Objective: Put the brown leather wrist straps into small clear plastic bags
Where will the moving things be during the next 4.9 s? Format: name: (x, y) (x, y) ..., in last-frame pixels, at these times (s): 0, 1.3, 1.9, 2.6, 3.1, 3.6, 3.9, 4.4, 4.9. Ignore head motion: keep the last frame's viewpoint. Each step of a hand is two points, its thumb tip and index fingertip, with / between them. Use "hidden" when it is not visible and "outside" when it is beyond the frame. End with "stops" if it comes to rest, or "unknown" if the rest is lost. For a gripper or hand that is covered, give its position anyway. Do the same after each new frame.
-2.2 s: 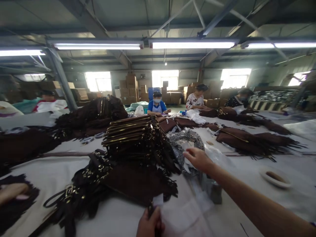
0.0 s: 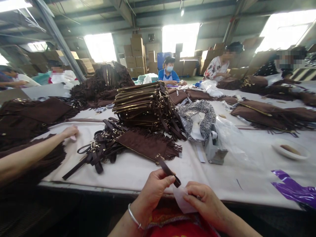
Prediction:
brown fringed zipper pouch: (147, 145) (147, 145) (147, 145) (147, 145) (147, 145) (146, 149) (148, 151) stops
brown leather wrist strap: (169, 173) (170, 177) (169, 178) (175, 184) (174, 187) (179, 189) (178, 195) (181, 197) (178, 199)
long clear plastic sleeve: (183, 199) (181, 200) (182, 204) (182, 197) (178, 194) (181, 193) (180, 198) (182, 199) (178, 199)
left hand: (176, 179)/(176, 177) (175, 182)/(176, 180) (177, 187)/(178, 185) (167, 163)/(169, 164) (161, 162)/(164, 167) (171, 169)/(169, 169) (171, 174)/(170, 173) (161, 166)/(160, 167) (159, 166)/(159, 167)
right hand: (183, 195)/(190, 207) (184, 202)/(186, 207) (177, 194)/(181, 200) (173, 171)/(178, 181) (172, 176)/(176, 185) (174, 168)/(174, 178) (168, 175)/(170, 180) (167, 172)/(171, 181) (169, 182)/(170, 185)

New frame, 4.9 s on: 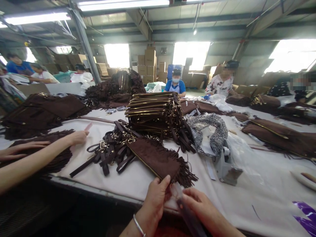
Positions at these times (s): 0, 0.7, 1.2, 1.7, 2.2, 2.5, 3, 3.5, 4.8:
brown fringed zipper pouch: (159, 159) (161, 159) (161, 160) (162, 156) (162, 153) (163, 153) (163, 157) (163, 159) (160, 159)
brown leather wrist strap: (189, 216) (190, 213) (192, 211) (189, 215) (171, 201) (170, 204) (169, 218) (171, 211) (161, 221)
long clear plastic sleeve: (189, 216) (190, 213) (191, 208) (189, 215) (170, 204) (167, 212) (169, 218) (173, 205) (166, 202)
left hand: (170, 175)/(169, 177) (174, 178)/(173, 181) (179, 183)/(174, 178) unknown
right hand: (180, 195)/(180, 198) (181, 185)/(181, 193) (185, 190)/(183, 198) (178, 185)/(178, 190) (177, 172)/(177, 173) (178, 172)/(178, 172) (173, 184)/(171, 187) (172, 177)/(173, 184) (176, 179)/(176, 179)

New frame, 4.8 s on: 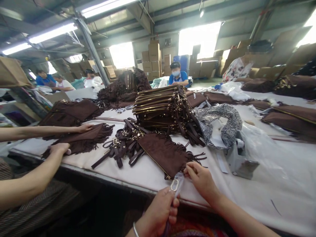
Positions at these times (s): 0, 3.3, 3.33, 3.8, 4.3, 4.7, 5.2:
brown leather wrist strap: (169, 207) (176, 186) (176, 186) (173, 198) (172, 197) (171, 201) (170, 215)
long clear plastic sleeve: (174, 191) (178, 177) (178, 177) (175, 185) (172, 189) (174, 187) (174, 195)
right hand: (183, 171)/(183, 171) (246, 174)/(252, 179) (244, 176)/(249, 181) (177, 189)/(182, 199) (176, 188)/(178, 193) (181, 195)/(180, 203) (180, 196)/(176, 200)

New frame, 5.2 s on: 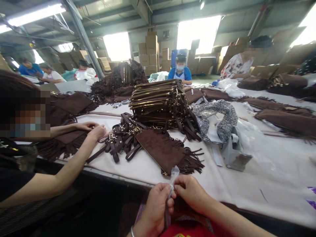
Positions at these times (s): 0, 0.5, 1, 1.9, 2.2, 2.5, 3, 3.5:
brown fringed zipper pouch: (165, 151) (165, 151) (165, 151) (165, 151) (165, 151) (165, 151) (165, 151) (165, 144)
brown leather wrist strap: (167, 207) (171, 199) (170, 207) (171, 198) (171, 194) (171, 194) (169, 205) (210, 189)
long clear plastic sleeve: (171, 188) (172, 184) (170, 201) (172, 179) (171, 179) (172, 179) (170, 203) (210, 187)
left hand: (171, 186)/(172, 190) (174, 187)/(177, 198) (169, 183)/(173, 191) (170, 184)/(172, 190) (172, 195)/(176, 197) (174, 205)/(177, 208) (159, 176)/(160, 178) (179, 166)/(177, 160)
right hand: (177, 188)/(173, 193) (176, 190)/(174, 193) (173, 183)/(179, 191) (171, 181)/(177, 190) (173, 183)/(179, 189) (171, 180)/(176, 189) (173, 175)/(177, 187) (192, 157)/(196, 167)

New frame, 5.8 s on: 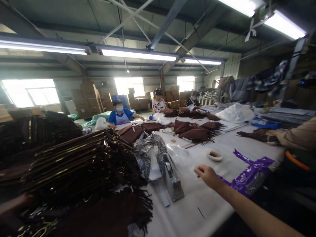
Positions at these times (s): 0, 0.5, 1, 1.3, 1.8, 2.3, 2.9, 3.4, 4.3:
brown fringed zipper pouch: hidden (97, 231) outside outside outside outside outside outside outside
small clear plastic bag: (197, 173) (150, 228) outside outside outside outside outside outside outside
right hand: (195, 169)/(198, 175) (154, 227)/(158, 226) outside outside outside outside outside outside outside

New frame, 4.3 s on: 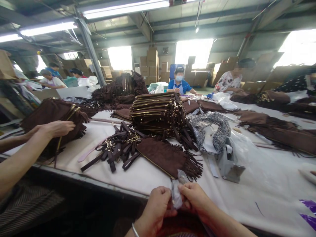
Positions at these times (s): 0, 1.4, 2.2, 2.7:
small clear plastic bag: (176, 196) (171, 189) (172, 191) (171, 186)
left hand: (173, 191)/(174, 195) (173, 177)/(173, 188) (174, 184)/(174, 186) (169, 190)/(173, 187)
right hand: (178, 185)/(182, 198) (173, 187)/(174, 193) (177, 184)/(176, 188) (178, 184)/(176, 187)

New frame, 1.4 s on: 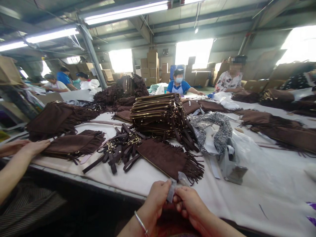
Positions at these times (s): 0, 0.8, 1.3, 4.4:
left hand: (173, 179)/(173, 191) (175, 186)/(175, 188) (170, 192)/(174, 189) unknown
right hand: (174, 189)/(175, 196) (177, 186)/(177, 190) (178, 186)/(177, 189) (223, 185)/(226, 192)

